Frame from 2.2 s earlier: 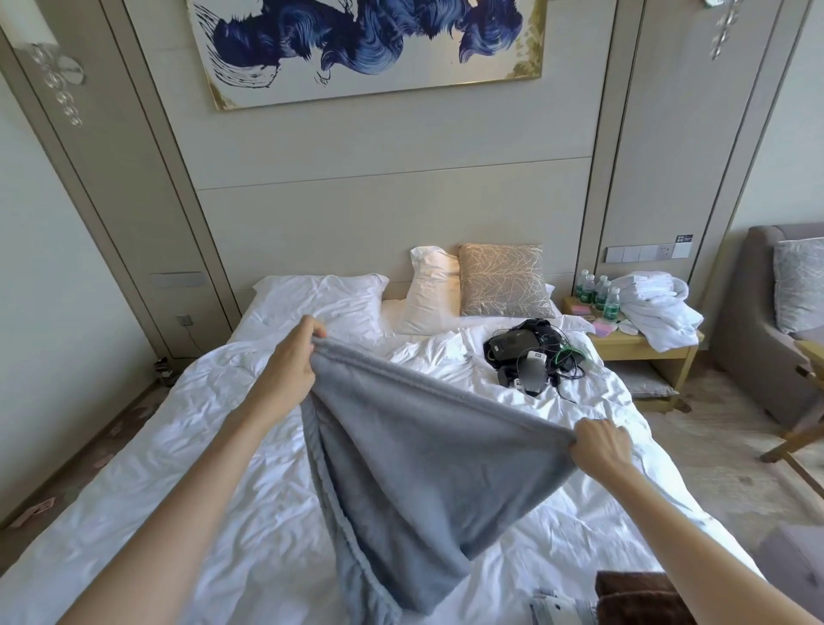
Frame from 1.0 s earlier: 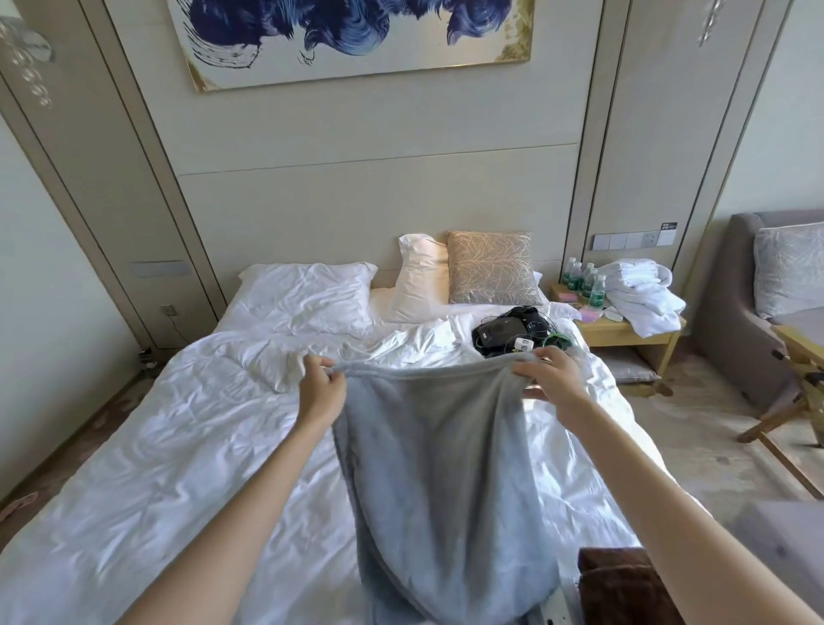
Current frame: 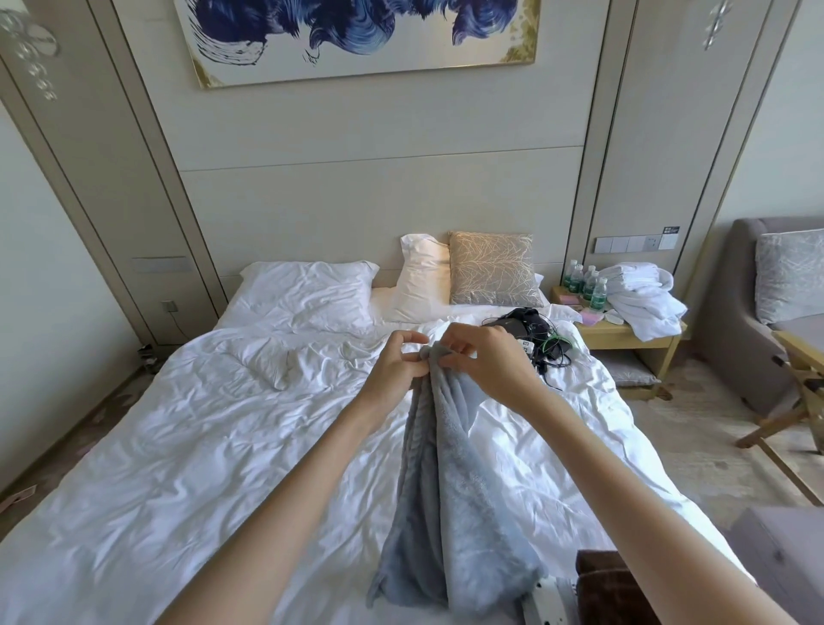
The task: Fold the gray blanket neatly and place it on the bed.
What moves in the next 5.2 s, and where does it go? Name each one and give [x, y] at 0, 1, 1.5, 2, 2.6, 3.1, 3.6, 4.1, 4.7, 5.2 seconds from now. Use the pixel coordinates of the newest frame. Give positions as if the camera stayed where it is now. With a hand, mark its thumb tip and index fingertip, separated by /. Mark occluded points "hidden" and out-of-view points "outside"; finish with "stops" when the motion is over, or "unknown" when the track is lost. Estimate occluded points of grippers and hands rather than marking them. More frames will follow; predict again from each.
gray fleece blanket: [448, 496] [367, 458] [330, 519] outside outside [311, 373] [349, 616] outside outside outside
left hand: [430, 364]/[429, 343] [322, 309]/[327, 298] [265, 347]/[273, 327] [130, 498]/[162, 471] [252, 432]/[256, 428] [242, 268]/[241, 260] outside outside outside outside
right hand: [441, 359]/[441, 355] [474, 373]/[489, 373] [443, 367]/[435, 336] [458, 621]/[463, 621] [442, 462]/[442, 466] [430, 268]/[432, 265] outside outside outside outside

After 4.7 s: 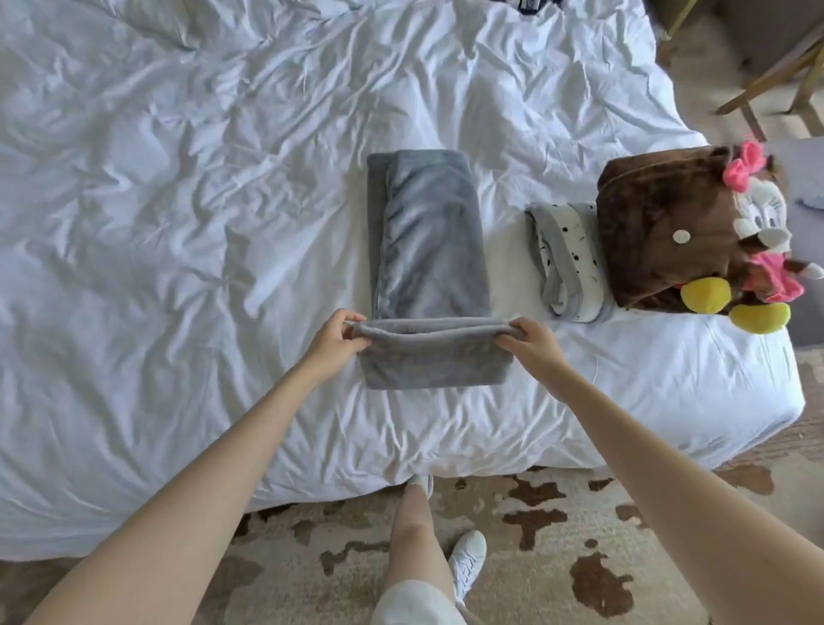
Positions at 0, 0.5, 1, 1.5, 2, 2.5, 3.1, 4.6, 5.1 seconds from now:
gray fleece blanket: [430, 273] [433, 260] [430, 244] [430, 257] [424, 216] [427, 194] [429, 183] [515, 132] [779, 142]
left hand: [366, 341]/[363, 324] [389, 315]/[377, 319] [389, 269]/[387, 269] [396, 322]/[386, 324] [377, 235]/[368, 222] [393, 162]/[387, 171] [410, 159]/[408, 135] [456, 96]/[456, 104] [716, 99]/[696, 111]
right hand: [497, 338]/[500, 338] [485, 322]/[492, 326] [479, 268]/[477, 269] [475, 336]/[486, 332] [487, 234]/[495, 226] [462, 175]/[479, 182] [457, 161]/[467, 144] [568, 109]/[570, 120] outside

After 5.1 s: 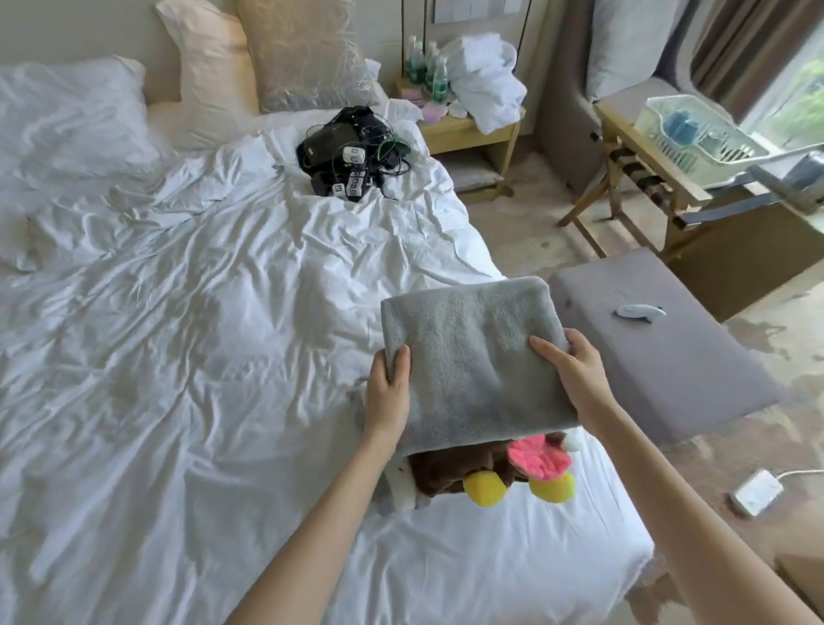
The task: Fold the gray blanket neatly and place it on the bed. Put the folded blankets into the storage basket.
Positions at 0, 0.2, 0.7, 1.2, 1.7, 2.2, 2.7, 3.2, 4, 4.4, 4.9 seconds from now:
gray fleece blanket: [476, 365] [489, 400] [488, 399] [488, 399] [488, 399] [488, 399] [482, 409] [496, 402] [644, 303] outside outside
brown cartoon plush blanket: [487, 465] [487, 465] [487, 465] [487, 465] [487, 465] [487, 465] [511, 484] [522, 481] [609, 441] outside outside
white dotted blanket with gray trim: [400, 483] [400, 483] [400, 483] [400, 483] [400, 483] [400, 483] [372, 433] [373, 410] [439, 370] [622, 353] outside
left hand: [405, 347]/[406, 346] [426, 391]/[413, 397] [466, 358]/[455, 330] [454, 378]/[444, 357] [453, 370]/[446, 347] [388, 399]/[372, 405] [396, 412]/[407, 420] [400, 388]/[407, 398] [467, 291]/[485, 312] [646, 260]/[650, 286] outside
right hand: [530, 338]/[538, 339] [537, 383]/[556, 371] [516, 360]/[517, 329] [499, 375]/[504, 346] [506, 364]/[508, 337] [544, 372]/[549, 383] [532, 399]/[525, 412] [548, 387]/[539, 393] [754, 364]/[739, 379] outside outside

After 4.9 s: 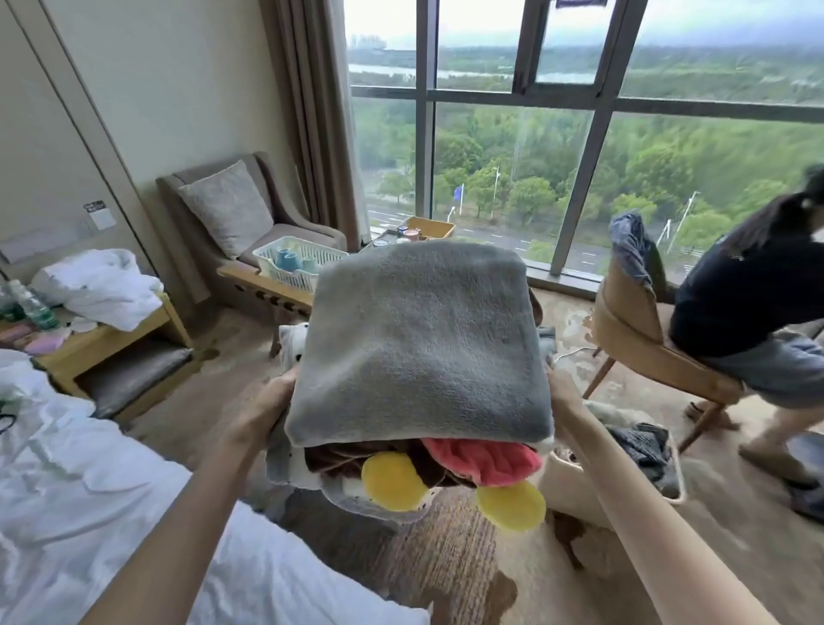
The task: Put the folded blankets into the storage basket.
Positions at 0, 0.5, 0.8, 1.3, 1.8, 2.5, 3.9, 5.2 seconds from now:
gray fleece blanket: [420, 345] [494, 254] [484, 197] [501, 150] [493, 137] [467, 128] [426, 209] [428, 236]
brown cartoon plush blanket: [425, 464] [504, 319] [487, 238] [497, 179] [496, 156] [471, 141] [423, 211] [423, 239]
white dotted blanket with gray trim: [296, 464] [478, 334] [472, 246] [484, 183] [479, 157] [455, 140] [404, 197] [436, 239]
left hand: [316, 359]/[322, 386] [409, 262]/[422, 272] [423, 213]/[430, 212] [451, 163]/[455, 167] [452, 147]/[448, 156] [437, 130]/[437, 137] [405, 196]/[406, 200] [425, 232]/[426, 231]
right hand: [531, 356]/[525, 368] [564, 270]/[555, 276] [543, 212]/[536, 213] [547, 169]/[545, 167] [529, 144]/[528, 142] [494, 127]/[494, 130] [442, 204]/[441, 205] [432, 233]/[437, 233]

